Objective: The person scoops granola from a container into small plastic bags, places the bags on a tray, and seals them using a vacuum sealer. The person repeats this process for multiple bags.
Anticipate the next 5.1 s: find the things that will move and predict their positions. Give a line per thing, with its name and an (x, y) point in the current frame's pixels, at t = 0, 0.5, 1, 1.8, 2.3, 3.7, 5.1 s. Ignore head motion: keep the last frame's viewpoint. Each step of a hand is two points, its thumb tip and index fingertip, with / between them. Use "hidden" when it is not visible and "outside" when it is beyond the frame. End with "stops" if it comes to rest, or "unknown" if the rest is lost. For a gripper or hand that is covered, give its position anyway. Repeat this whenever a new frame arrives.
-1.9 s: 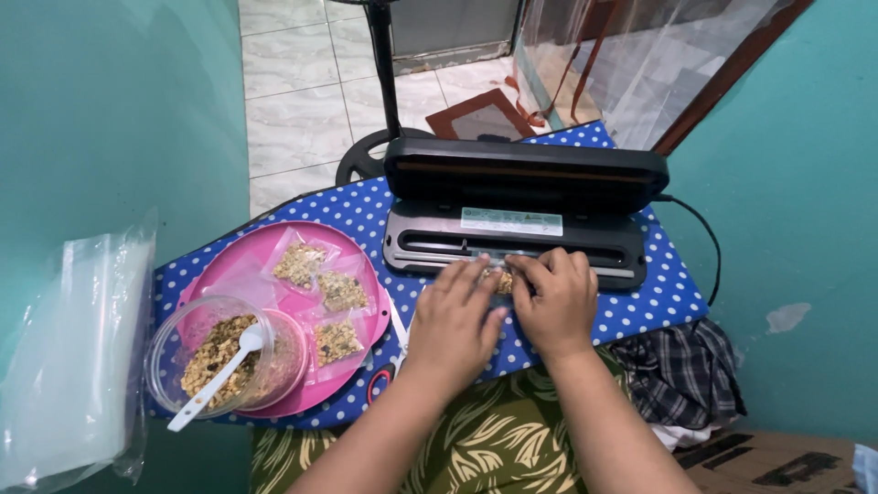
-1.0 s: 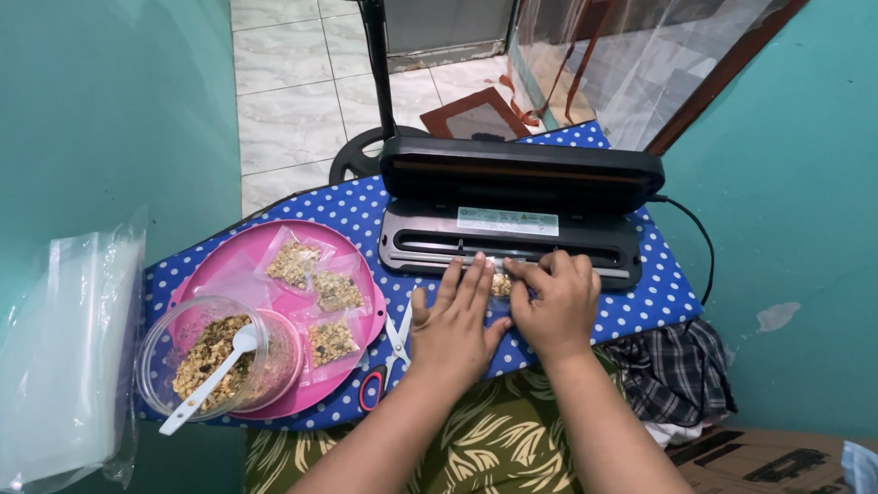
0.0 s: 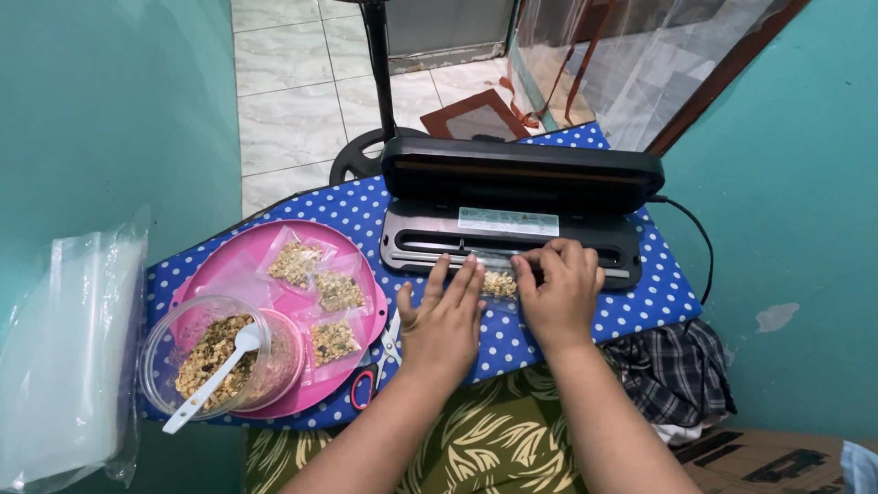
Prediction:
small bag of granola: (499, 284) (508, 286) (498, 291) (506, 284) (501, 286) (509, 284) (520, 283)
left hand: (476, 303)/(476, 265) (511, 321)/(501, 267) (470, 291)/(451, 285) (485, 294)/(474, 285) (484, 271)/(470, 262) (510, 324)/(498, 272) (520, 321)/(508, 273)
right hand: (514, 262)/(525, 263) (516, 263)/(528, 259) (514, 264)/(529, 259) (526, 283)/(529, 278) (524, 270)/(531, 271) (531, 267)/(529, 262) (557, 277)/(553, 259)

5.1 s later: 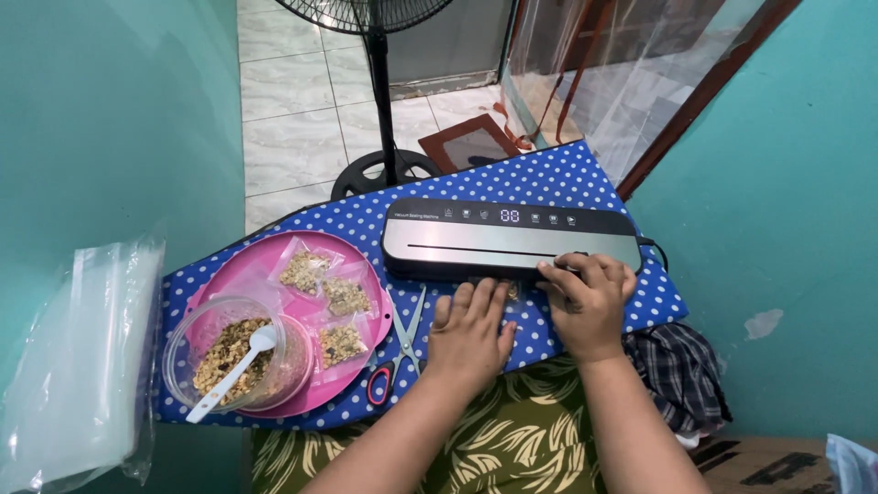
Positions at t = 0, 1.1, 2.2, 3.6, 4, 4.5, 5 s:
left hand: (511, 326)/(499, 281) (487, 301)/(459, 256) (465, 310)/(428, 255) (54, 288)/(56, 270) (92, 438)/(104, 381) (238, 413)/(151, 386) (267, 399)/(180, 377)
right hand: (544, 284)/(540, 267) (558, 288)/(546, 271) (611, 208)/(612, 210) (455, 231)/(456, 213) (245, 282)/(246, 243) (271, 295)/(266, 282) (262, 296)/(252, 279)

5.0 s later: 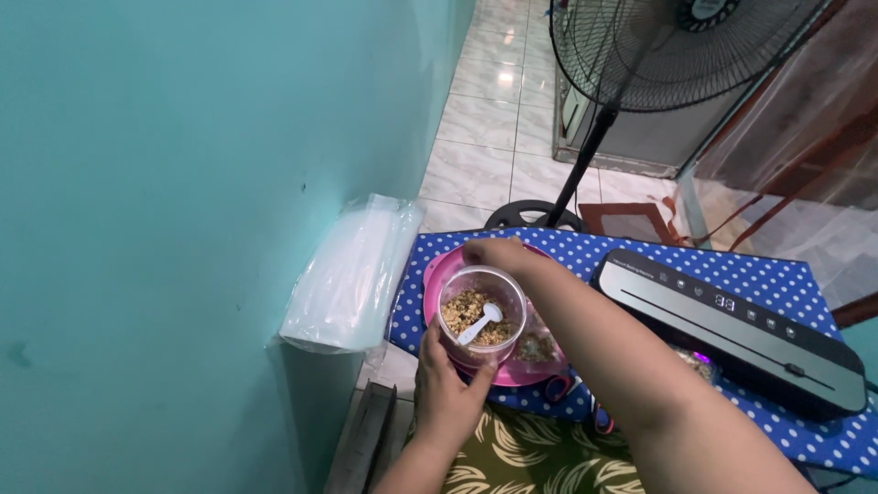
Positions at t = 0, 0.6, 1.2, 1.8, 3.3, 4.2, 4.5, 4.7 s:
small clear plastic bag: hidden (581, 331) (587, 387) (573, 387) (533, 368) (532, 388) (548, 378) (576, 396)
small clear plastic bag: hidden (629, 339) (728, 412) (706, 410) (564, 358) (462, 258) (472, 261) hidden
left hand: (490, 362)/(432, 315) (564, 403)/(500, 346) (594, 392)/(587, 373) (575, 396)/(563, 385) (530, 374)/(538, 368) (522, 396)/(527, 385) (534, 381)/(540, 375) (573, 393)/(577, 386)
right hand: (473, 279)/(467, 262) (617, 338)/(610, 321) (703, 393)/(711, 377) (688, 397)/(695, 373) (556, 390)/(551, 354) (474, 263)/(461, 233) (593, 282)/(569, 273) (621, 395)/(615, 362)

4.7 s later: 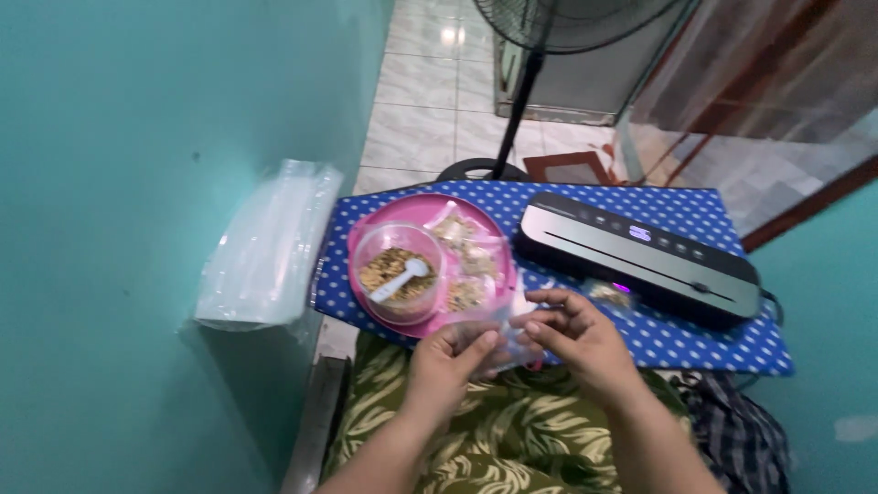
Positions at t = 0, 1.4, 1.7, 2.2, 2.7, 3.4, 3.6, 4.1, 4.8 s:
white plastic spoon: (399, 280) (399, 280) (399, 280) (399, 280) (399, 280) (377, 298) (411, 248) (395, 272) (410, 281)
small clear plastic bag: (494, 338) (525, 384) (507, 369) (464, 370) (396, 350) (350, 328) (349, 322) (361, 314) (361, 310)
left hand: (489, 335)/(495, 329) (512, 392)/(503, 381) (511, 392)/(482, 329) (478, 383)/(461, 331) (422, 354)/(383, 324) (380, 332)/(338, 301) (381, 328)/(341, 290) (393, 325)/(353, 278) (399, 324)/(347, 276)
right hand: (534, 332)/(531, 302) (532, 408)/(544, 383) (529, 374)/(532, 367) (474, 386)/(464, 358) (419, 346)/(401, 319) (388, 305)/(379, 293) (425, 251)/(418, 241) (418, 277)/(423, 268) (436, 267)/(435, 276)

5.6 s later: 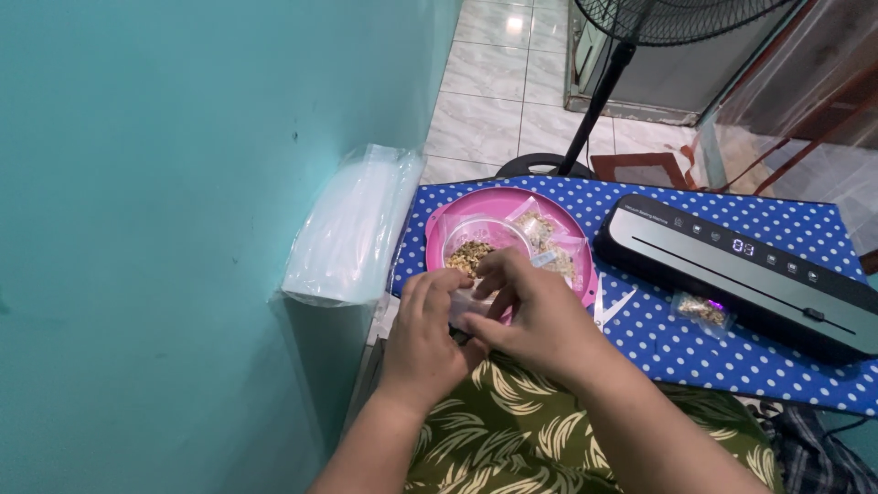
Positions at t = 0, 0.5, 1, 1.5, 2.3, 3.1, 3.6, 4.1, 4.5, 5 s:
white plastic spoon: (542, 259) (542, 259) (503, 263) (503, 273) (532, 260) (498, 262) (533, 233) (519, 236) (483, 253) (506, 265)
small clear plastic bag: (465, 309) (445, 301) (435, 301) (458, 310) (448, 295) (464, 284) (438, 299) (449, 304) (456, 305) (456, 305)
left hand: (487, 324)/(462, 279) (470, 313)/(442, 281) (467, 312)/(434, 283) (490, 326)/(454, 290) (479, 307)/(438, 274) (485, 302)/(454, 260) (475, 306)/(438, 275) (485, 315)/(449, 276) (491, 315)/(456, 279) (493, 315)/(456, 282)
right hand: (478, 317)/(484, 276) (536, 252)/(562, 208) (520, 260)/(518, 250) (517, 275)/(513, 267) (563, 251)/(555, 249) (525, 251)/(516, 246) (548, 230)/(543, 228) (531, 241)/(532, 238) (496, 267)/(490, 258) (522, 265)/(513, 262)

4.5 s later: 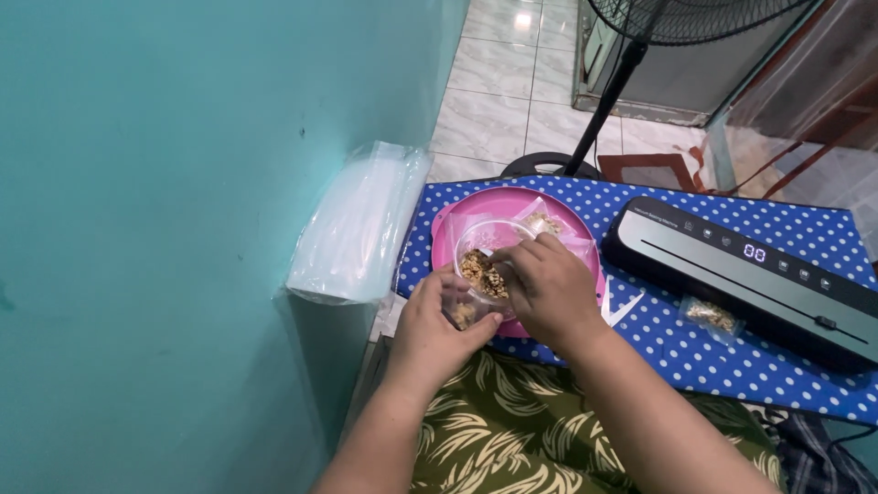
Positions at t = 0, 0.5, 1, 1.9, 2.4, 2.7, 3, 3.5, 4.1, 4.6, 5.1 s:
white plastic spoon: (494, 261) (514, 273) (542, 253) (519, 256) (500, 281) (499, 288) (516, 279) (546, 250) (541, 245) (539, 262) (537, 279)
small clear plastic bag: (461, 309) (461, 308) (451, 299) (460, 286) (424, 278) (431, 285) (444, 293) (453, 299) (455, 285) (495, 282) (647, 351)
left hand: (497, 319)/(462, 282) (499, 319)/(461, 285) (484, 312)/(448, 275) (500, 306)/(447, 264) (462, 281)/(417, 256) (467, 291)/(427, 264) (477, 304)/(436, 269) (480, 317)/(442, 273) (484, 302)/(442, 269) (488, 279)/(480, 274) (661, 334)/(639, 335)
right hand: (502, 271)/(497, 261) (529, 270)/(520, 266) (580, 245)/(568, 242) (566, 263)/(554, 254) (521, 279)/(514, 273) (517, 285)/(515, 277) (539, 268)/(528, 268) (592, 243)/(580, 240) (581, 256)/(571, 247) (544, 299)/(547, 249) (683, 334)/(674, 343)

